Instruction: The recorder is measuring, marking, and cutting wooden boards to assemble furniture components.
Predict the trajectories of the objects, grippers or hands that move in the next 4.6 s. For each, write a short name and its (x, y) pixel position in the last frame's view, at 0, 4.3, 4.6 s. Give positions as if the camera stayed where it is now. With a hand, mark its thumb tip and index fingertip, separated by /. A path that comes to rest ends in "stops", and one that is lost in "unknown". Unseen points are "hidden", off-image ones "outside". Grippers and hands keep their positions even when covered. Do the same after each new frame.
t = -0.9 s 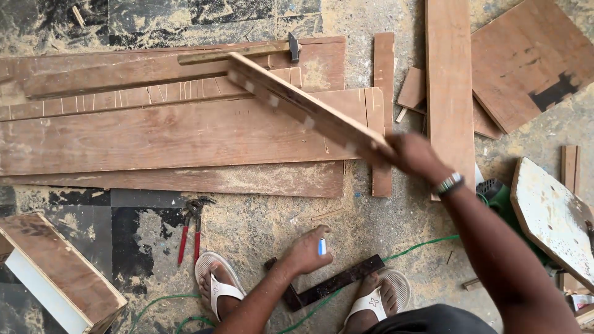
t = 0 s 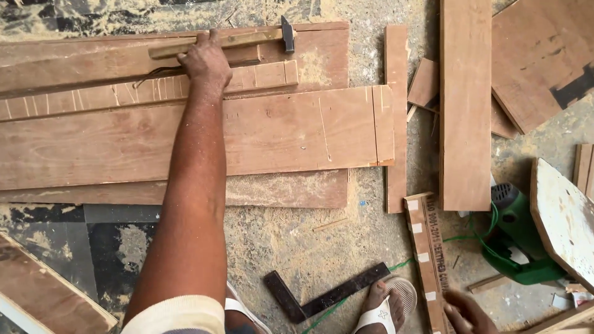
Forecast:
printed wood strip with white tape patches: (430, 264) (456, 319) (456, 319)
wooden-handled hammer: (232, 42) (326, 274) (326, 274)
blue and white tape measure: hidden (212, 189) (283, 216)
long wide plywood plank: (232, 135) hidden outside
left hand: (213, 65)/(206, 23) (201, 156)/(221, 163) (277, 181)/(289, 182)

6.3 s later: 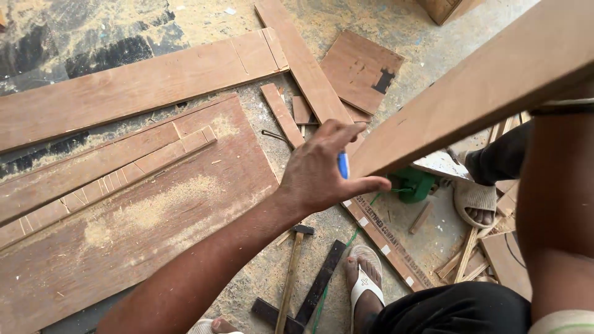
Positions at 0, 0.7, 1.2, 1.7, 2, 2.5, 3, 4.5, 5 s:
blue and white tape measure: (343, 165) (277, 160) (315, 155) (240, 191) (198, 211) (231, 297) (238, 273) (236, 281) (228, 288)
plywood panel with leaf print: (483, 88) (381, 128) (391, 168) (341, 122) (263, 215) (285, 195) (293, 175) (233, 152) (245, 156)
left hand: (384, 194)/(361, 130) (316, 173)/(270, 120) (348, 172)/(324, 154) (299, 121)/(268, 129) (211, 174)/(202, 200) (248, 258)/(244, 278) (249, 233)/(253, 251) (248, 252)/(222, 242) (243, 261)/(222, 250)
right hand: (583, 100)/(552, 87) (321, 75)/(307, 103) (397, 59)/(365, 66) unknown

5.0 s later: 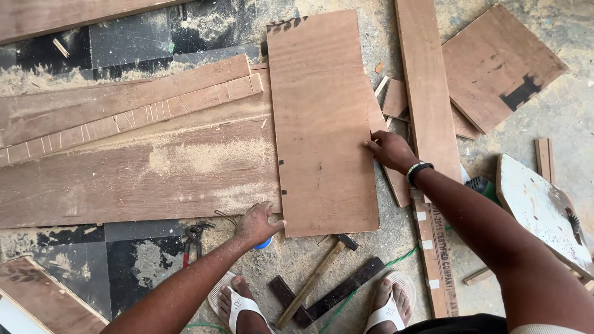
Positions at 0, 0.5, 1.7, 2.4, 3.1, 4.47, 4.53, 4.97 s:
blue and white tape measure: (263, 242) (262, 243) (260, 254) (367, 212) (401, 198) (382, 193) stops
plywood panel with leaf print: (321, 125) (327, 132) (318, 177) stops
long narrow plywood plank: (427, 88) (427, 88) (485, 64) (494, 144) (494, 144) hidden hidden hidden
left hand: (284, 224)/(267, 204) (285, 226)/(269, 209) (286, 235)/(273, 226) (357, 199)/(355, 203) (288, 202)/(283, 207) (351, 244)/(329, 205) stops
right hand: (364, 144)/(374, 138) (421, 56)/(401, 62) (479, 136)/(522, 110) (358, 201)/(358, 205) (394, 196)/(402, 195) (393, 166)/(397, 157) unknown

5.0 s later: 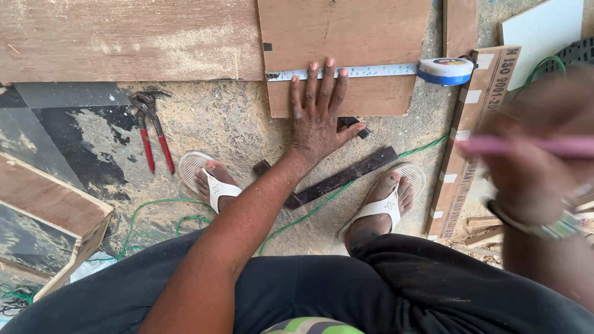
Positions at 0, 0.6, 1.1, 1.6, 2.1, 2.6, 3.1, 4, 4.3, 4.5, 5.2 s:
blue and white tape measure: (445, 71) (445, 71) (445, 71) (445, 71) (445, 71) (460, 63) (434, 65) outside outside outside hidden
plywood panel with leaf print: (342, 32) (342, 32) (342, 32) (342, 32) (342, 32) (342, 32) outside outside outside stops
pink pencil: (524, 146) (422, 72) (422, 70) (425, 68) (445, 47) (485, 55) (464, 46) outside outside outside outside
left hand: (366, 127)/(344, 73) (368, 127)/(347, 73) (370, 126)/(348, 73) (369, 126)/(348, 73) (369, 125)/(349, 70) (366, 129)/(341, 72) (321, 126)/(272, 90) outside outside outside outside
right hand: (481, 85)/(499, 78) (392, 66)/(401, 71) (394, 64)/(401, 69) (396, 61)/(403, 64) (411, 39)/(413, 42) (468, 71)/(467, 44) (436, 58)/(441, 44) outside outside outside outside

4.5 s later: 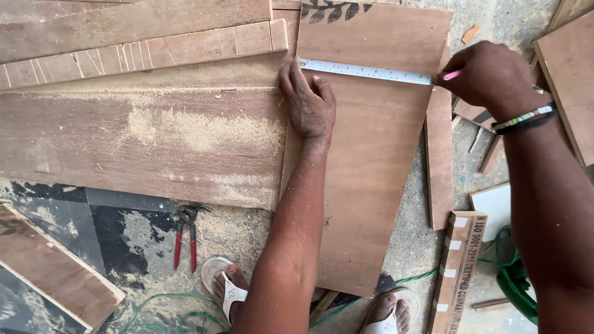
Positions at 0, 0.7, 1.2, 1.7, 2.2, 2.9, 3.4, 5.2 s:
blue and white tape measure: (445, 80) (464, 41) (464, 41) (464, 41) (464, 41) (448, 95) (433, 161) (535, 166)
pink pencil: (451, 75) (459, 41) (436, 86) (434, 86) (435, 81) (431, 69) (406, 150) hidden
left hand: (315, 78)/(292, 54) (315, 76)/(301, 58) (312, 86)/(304, 63) (313, 89)/(305, 65) (315, 87)/(305, 63) (304, 92)/(301, 75) (320, 262)/(301, 224) (348, 312)/(347, 281)
right hand: (434, 84)/(449, 75) (471, 17)/(426, 12) (403, 81)/(407, 75) (403, 82)/(408, 78) (404, 79)/(408, 76) (438, 76)/(449, 78) (420, 138)/(425, 131) outside

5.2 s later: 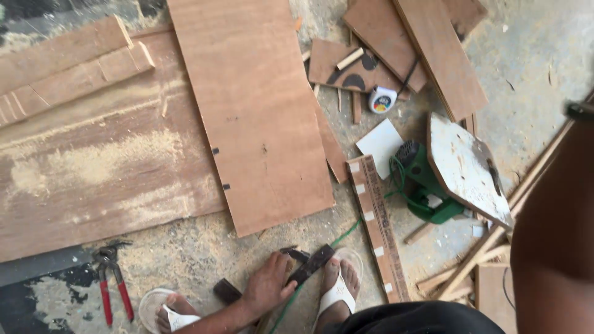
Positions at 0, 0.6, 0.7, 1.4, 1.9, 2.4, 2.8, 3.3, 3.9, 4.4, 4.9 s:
long narrow plywood plank: (438, 46) (437, 35) (444, 40) (265, 120) (268, 141) (268, 134) (267, 130) (264, 113) (264, 122) (260, 120) (243, 99)
left hand: (294, 284)/(284, 256) (247, 140)/(223, 108) (248, 137)/(223, 105) (218, 125)/(211, 107) (225, 125)/(217, 105) (226, 125)/(219, 102) (226, 124)/(216, 103) (240, 53)/(223, 42) (245, 50)/(221, 39) (243, 49)/(220, 42) (223, 56)/(198, 39)
right hand: outside (459, 93)/(479, 98) (464, 90)/(478, 94) (308, 243)/(308, 246) (315, 223)/(315, 236) (318, 218)/(316, 236) (318, 219)/(316, 235) (320, 217)/(318, 225) (319, 221)/(318, 228) (314, 225)/(312, 236) (316, 248)/(323, 248)

